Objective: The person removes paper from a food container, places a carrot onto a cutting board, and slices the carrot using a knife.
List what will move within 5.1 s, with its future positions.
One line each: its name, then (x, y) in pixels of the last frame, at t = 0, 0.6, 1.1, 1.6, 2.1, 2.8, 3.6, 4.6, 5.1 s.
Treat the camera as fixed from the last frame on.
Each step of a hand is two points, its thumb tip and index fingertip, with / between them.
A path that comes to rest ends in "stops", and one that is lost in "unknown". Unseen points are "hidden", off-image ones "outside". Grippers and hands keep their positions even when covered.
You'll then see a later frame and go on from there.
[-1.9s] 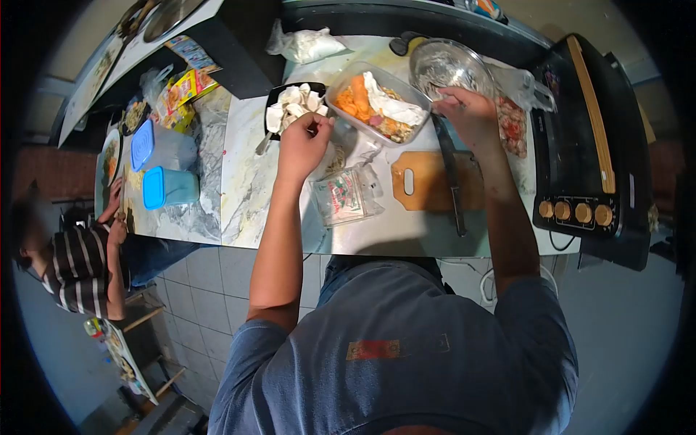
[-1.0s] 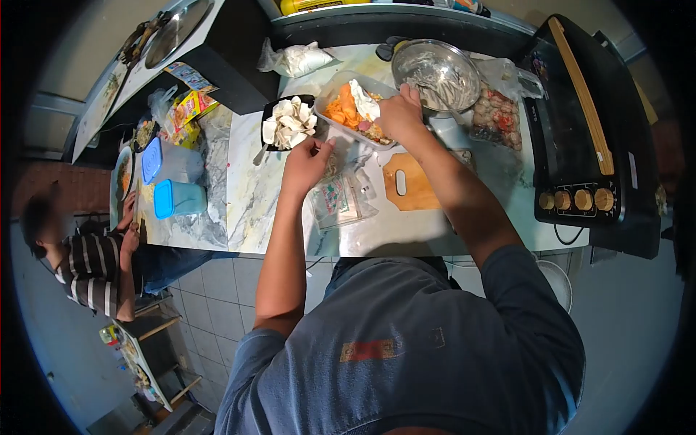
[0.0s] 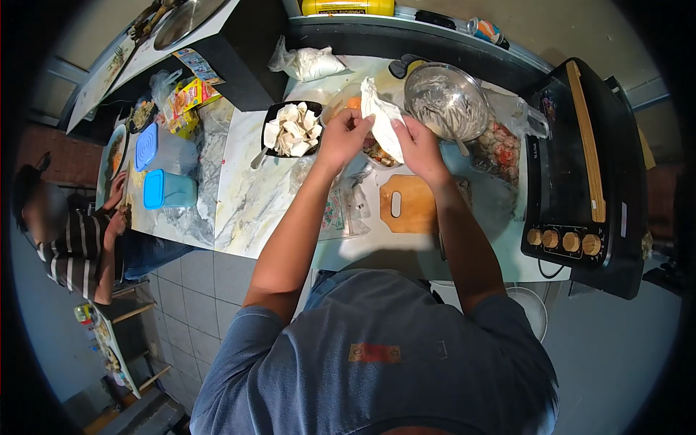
crumpled white paper towel: (382, 119) (381, 123) (389, 123) (391, 116) (385, 105) (384, 106) (391, 114) (399, 119) (393, 119)
left hand: (374, 115)/(371, 120) (372, 118)/(373, 116) (383, 122)/(376, 119) (379, 119)/(375, 121) (378, 127)/(371, 116) (373, 134)/(361, 114) (381, 126)/(373, 114) (380, 112)/(381, 100) (375, 109)/(376, 100)
right hand: (393, 120)/(389, 124) (391, 114)/(386, 107) (398, 112)/(395, 111) (405, 100)/(394, 102) (400, 94)/(390, 99) (399, 107)/(389, 92) (401, 111)/(391, 113) (409, 100)/(405, 98) (407, 97)/(400, 93)

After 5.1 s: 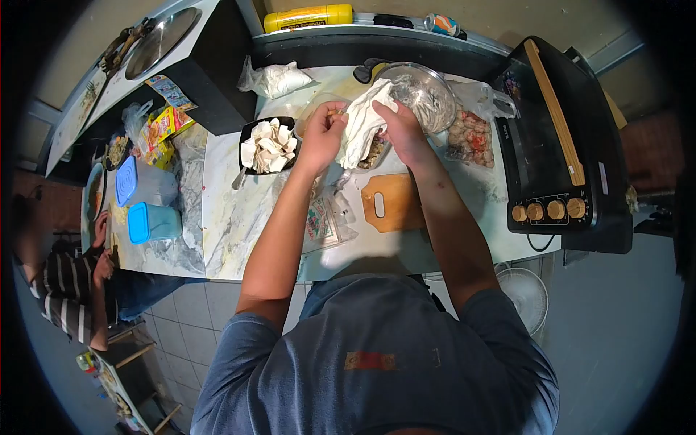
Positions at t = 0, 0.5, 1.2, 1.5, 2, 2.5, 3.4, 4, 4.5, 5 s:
crumpled white paper towel: (364, 122) (379, 126) (386, 136) (370, 127) (326, 114) (328, 83) stops
clear plastic food container with vegetables: (326, 102) (326, 102) (326, 102) (326, 102) (326, 102) (356, 137) (336, 99) (338, 89) (340, 89) (339, 100)
left hand: (346, 114)/(346, 105) (363, 119)/(360, 111) (376, 129)/(377, 129) (365, 118)/(364, 122) (320, 101)/(316, 110) (323, 133)/(302, 148) (317, 98)/(320, 110) (325, 118)/(319, 126) (309, 107)/(308, 96) (312, 116)/(309, 115)
right hand: (376, 98)/(368, 95) (388, 129)/(382, 126) (384, 138)/(379, 121) (375, 128)/(367, 113) (410, 146)/(400, 132) (449, 158)/(439, 143) (464, 189)/(461, 181) (445, 188)/(443, 181) (451, 222)/(451, 215) (432, 220)/(447, 222)

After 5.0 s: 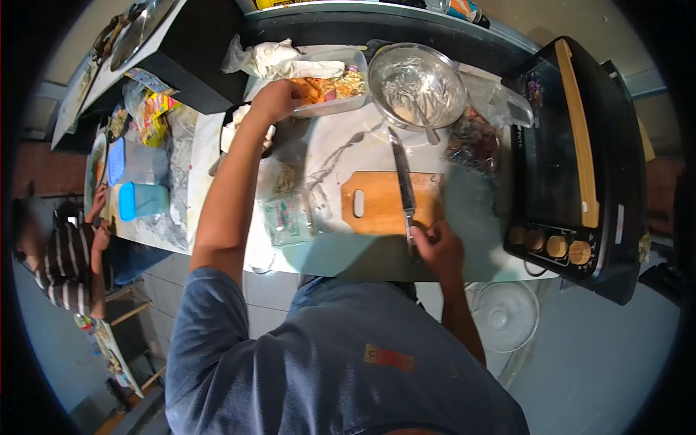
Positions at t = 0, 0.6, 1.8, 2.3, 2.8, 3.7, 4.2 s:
kitchen knife with dark handle: (406, 192) (405, 189) (401, 186) (403, 191) (404, 193) (414, 207) (423, 201)
small carrot pieces: hidden hidden hidden (300, 88) (306, 93) (376, 200) (404, 205)
left hand: (297, 101)/(295, 99) (301, 99)/(292, 93) (308, 82)/(301, 80) (307, 79)/(303, 78) (312, 88)/(310, 86) (368, 192)/(363, 188) (399, 196)/(399, 188)
right hand: (413, 229)/(432, 234) (401, 234)/(424, 225) (399, 227)/(421, 220) (397, 232)/(423, 221) (402, 232)/(423, 221) (421, 250)/(426, 245) (430, 244)/(432, 247)

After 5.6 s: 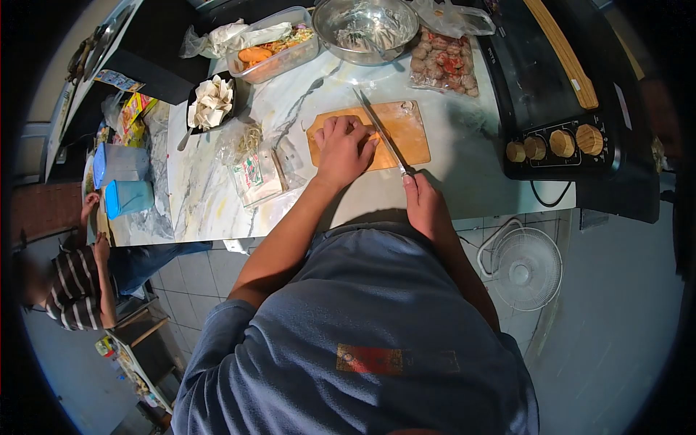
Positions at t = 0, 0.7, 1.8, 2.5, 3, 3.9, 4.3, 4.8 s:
kitchen knife with dark handle: (384, 137) (388, 134) (387, 134) (394, 135) (408, 135) (402, 138) stops
small carrot pieces: (374, 139) (377, 138) (379, 137) (379, 136) (389, 132) stops
left hand: (374, 142)/(370, 129) (377, 142)/(375, 131) (377, 143)/(376, 131) (378, 143)/(374, 130) (385, 141)/(379, 127) (386, 139)/(384, 130) (390, 138)/(389, 132) (390, 138)/(390, 132)
right hand: (407, 176)/(411, 185) (408, 174)/(413, 180) (403, 175)/(408, 186) (413, 181)/(418, 191) (423, 179)/(425, 193) (418, 180)/(421, 192) (415, 175)/(417, 187) (417, 174)/(421, 185)

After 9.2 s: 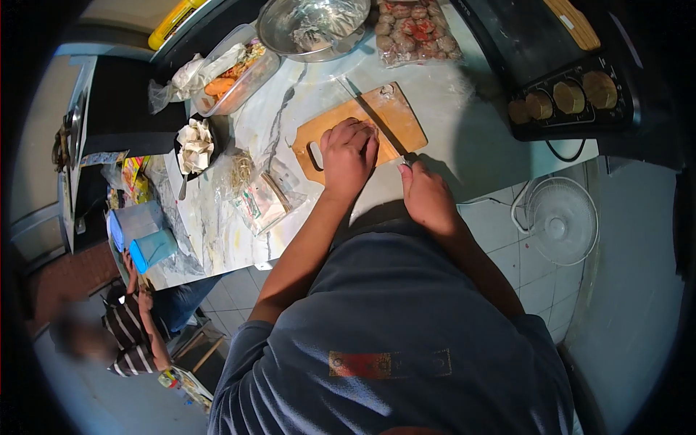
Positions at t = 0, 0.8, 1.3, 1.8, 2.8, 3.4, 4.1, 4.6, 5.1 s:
right hand: (402, 162)/(412, 172) (407, 165)/(417, 171) (401, 165)/(411, 171) (407, 163)/(416, 168) (401, 153)/(413, 157) (401, 155)/(411, 158) (403, 155)/(412, 160) stops

